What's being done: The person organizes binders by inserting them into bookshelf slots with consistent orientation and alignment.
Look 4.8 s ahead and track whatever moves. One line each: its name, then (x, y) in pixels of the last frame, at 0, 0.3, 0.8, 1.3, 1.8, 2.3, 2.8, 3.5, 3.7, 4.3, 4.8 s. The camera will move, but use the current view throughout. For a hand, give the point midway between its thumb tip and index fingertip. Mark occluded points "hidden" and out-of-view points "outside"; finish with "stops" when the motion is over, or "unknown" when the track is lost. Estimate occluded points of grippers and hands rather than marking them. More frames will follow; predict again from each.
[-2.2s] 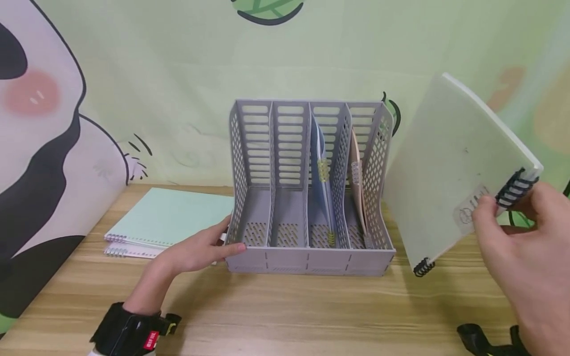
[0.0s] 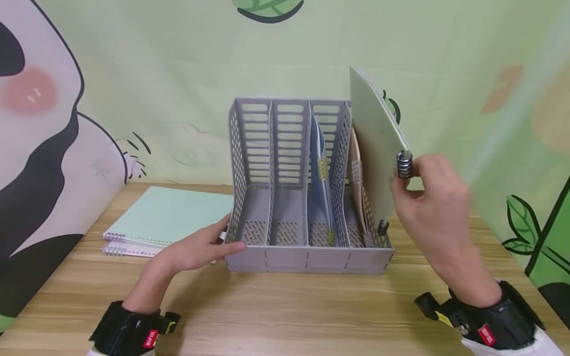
pale notebook with black rings: (378, 153) (374, 162) (371, 172) (370, 173) (366, 177) (367, 176) (362, 178) stops
right hand: (390, 174) (383, 181) (377, 189) (375, 190) (365, 184) (365, 185) (353, 184) (356, 201) (359, 204) (363, 213) (367, 224)

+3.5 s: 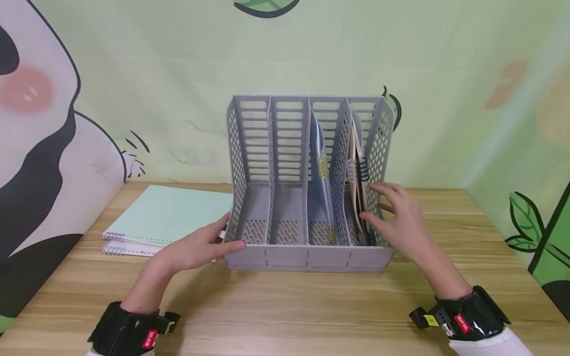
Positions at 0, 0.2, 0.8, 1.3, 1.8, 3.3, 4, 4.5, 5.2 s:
left hand: (243, 221) (242, 221) (242, 222) (242, 222) (239, 224) (202, 241) stops
right hand: (357, 199) (360, 203) (363, 211) (367, 222) stops

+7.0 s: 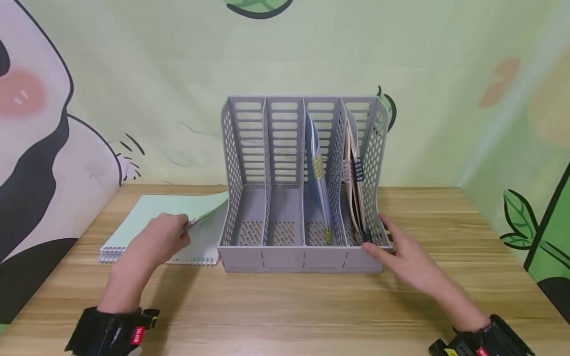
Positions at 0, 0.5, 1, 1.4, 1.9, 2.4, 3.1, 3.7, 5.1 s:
green notebook with purple rings: (166, 212) (167, 206) (173, 202) (176, 196) (175, 184) (176, 178) (176, 179) (184, 179) (182, 179)
left hand: (190, 231) (186, 227) (180, 217) (176, 207) (169, 192) (169, 188) stops

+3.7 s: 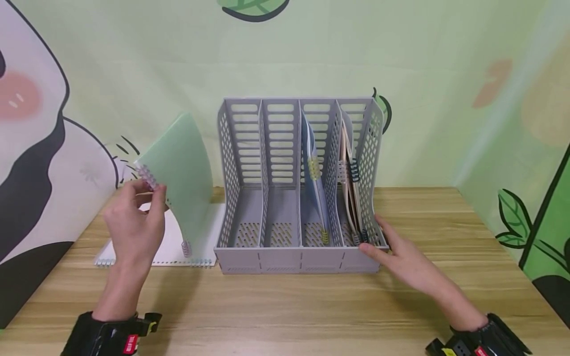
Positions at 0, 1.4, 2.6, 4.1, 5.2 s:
green notebook with purple rings: (181, 181) (179, 181) (184, 182) (179, 174) (162, 163)
left hand: (165, 185) (165, 189) (169, 185) (162, 180) (144, 184)

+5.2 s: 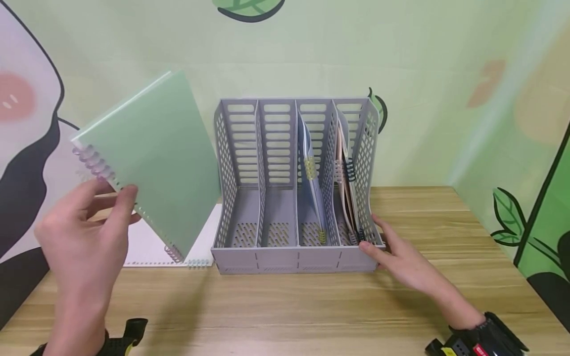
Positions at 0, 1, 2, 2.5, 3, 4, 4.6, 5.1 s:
green notebook with purple rings: (158, 163) (142, 159) (185, 159) (215, 161) (234, 156) (248, 156) (258, 159) (262, 165)
left hand: (139, 185) (125, 192) (163, 192) (191, 188) (209, 177) (226, 170) (238, 164) (239, 164)

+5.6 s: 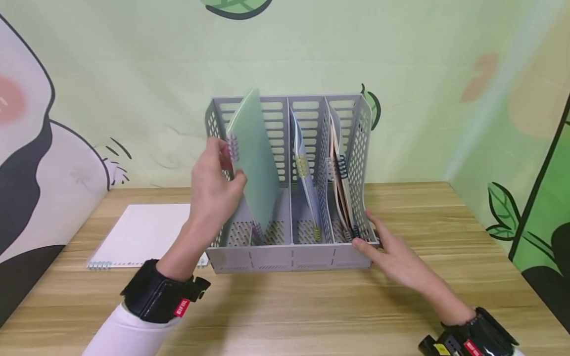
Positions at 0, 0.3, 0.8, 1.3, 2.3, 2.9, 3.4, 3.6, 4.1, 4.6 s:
green notebook with purple rings: (256, 164) (256, 164) (259, 171) (262, 173) (275, 175) stops
left hand: (235, 166) (238, 169) (244, 174) (252, 178) (268, 184) (273, 194) (269, 201) (262, 202) (239, 197) (200, 205)

